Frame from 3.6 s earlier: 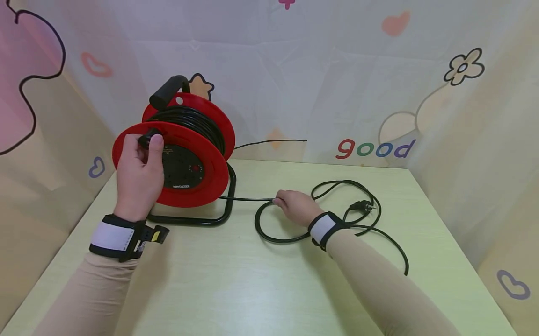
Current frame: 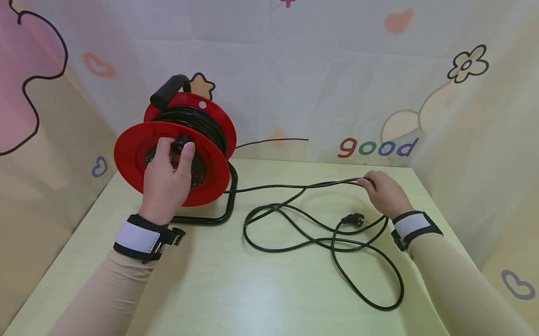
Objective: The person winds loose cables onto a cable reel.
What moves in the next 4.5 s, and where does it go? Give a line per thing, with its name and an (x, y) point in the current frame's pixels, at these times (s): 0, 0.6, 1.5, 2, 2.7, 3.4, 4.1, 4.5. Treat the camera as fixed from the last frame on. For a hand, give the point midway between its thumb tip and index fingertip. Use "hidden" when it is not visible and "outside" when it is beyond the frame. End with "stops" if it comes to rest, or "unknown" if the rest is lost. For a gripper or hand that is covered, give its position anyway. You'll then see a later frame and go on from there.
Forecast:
black power cable with plug: (315, 241) (311, 242) (302, 247) (301, 248) (299, 248) (299, 251) (317, 239) (317, 240)
left hand: (197, 150) (205, 154) (221, 167) (225, 170) stops
right hand: (358, 182) (351, 184) (337, 187) (332, 186) (292, 185) (299, 175) (375, 200) (346, 186)

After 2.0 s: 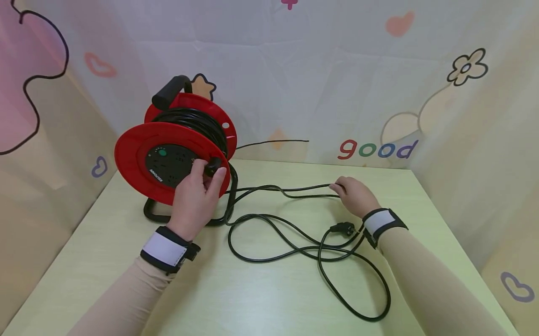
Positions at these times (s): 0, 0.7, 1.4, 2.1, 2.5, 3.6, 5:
black power cable with plug: (302, 249) (299, 249) (300, 252) (317, 240) (317, 241) (311, 261) (317, 258)
right hand: (332, 188) (292, 186) (300, 176) (375, 202) (346, 188) (318, 188) (354, 190)

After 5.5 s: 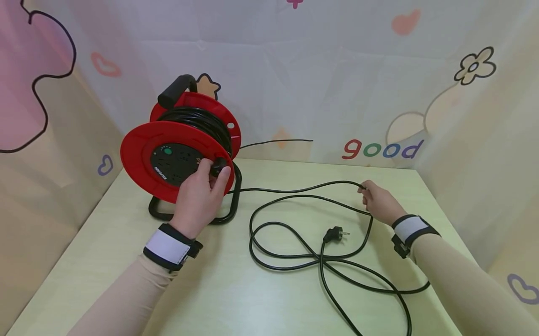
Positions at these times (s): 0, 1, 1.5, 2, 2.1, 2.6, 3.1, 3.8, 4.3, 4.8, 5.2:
black power cable with plug: (320, 258) (320, 258) (320, 258) (319, 258) (320, 258) (319, 259) (320, 260) (319, 258) (318, 257) (323, 258) (334, 260)
left hand: (230, 172) (233, 194) (230, 203) (224, 207) (223, 208) (215, 213) (210, 214) (200, 215) (191, 212) stops
right hand: (359, 190) (344, 193) (339, 193) (333, 193) (332, 193) (324, 194) (323, 195) (323, 198) (326, 202) (344, 205) (356, 207)

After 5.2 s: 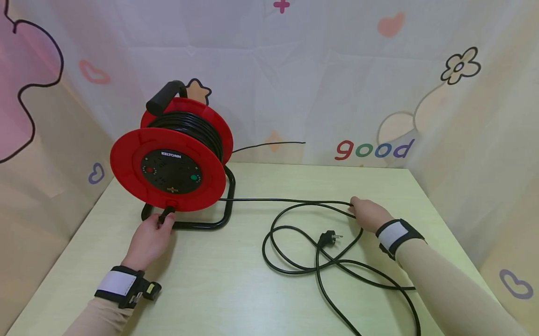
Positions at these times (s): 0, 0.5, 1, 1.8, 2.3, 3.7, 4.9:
left hand: (182, 218) (183, 217) (184, 216) (175, 211) (164, 207) (136, 189) (131, 171)
right hand: (350, 208) (353, 205) (351, 188) (348, 190) (341, 190) (323, 194) (307, 197)

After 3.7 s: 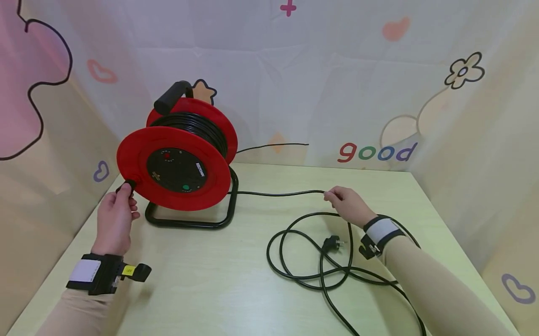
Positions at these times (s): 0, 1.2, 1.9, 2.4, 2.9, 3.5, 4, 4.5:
black power cable with plug: (332, 265) (325, 264) (324, 263) (323, 263) (324, 262) (328, 261) (344, 261) (340, 258)
left hand: (142, 187) (137, 169) (140, 163) (142, 159) (150, 152) (151, 148) (152, 147) (165, 149)
right hand: (326, 195) (310, 198) (304, 202) (304, 208) (311, 214) (329, 223) (339, 209) (333, 205)

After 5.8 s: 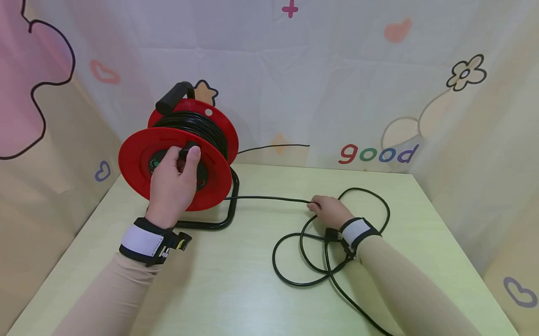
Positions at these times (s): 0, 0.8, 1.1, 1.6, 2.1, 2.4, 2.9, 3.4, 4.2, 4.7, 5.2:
black power cable with plug: (327, 257) (314, 254) (311, 254) (303, 254) (294, 254) (290, 254) (293, 256) (322, 255) (327, 259) (326, 261) (330, 246)
left hand: (203, 159) (222, 170) (225, 172) (231, 183) (232, 196) stops
right hand: (310, 205) (296, 205) (294, 205) (286, 205) (277, 205) (273, 205) (291, 203) (364, 211) (312, 225) (305, 233) (315, 210)

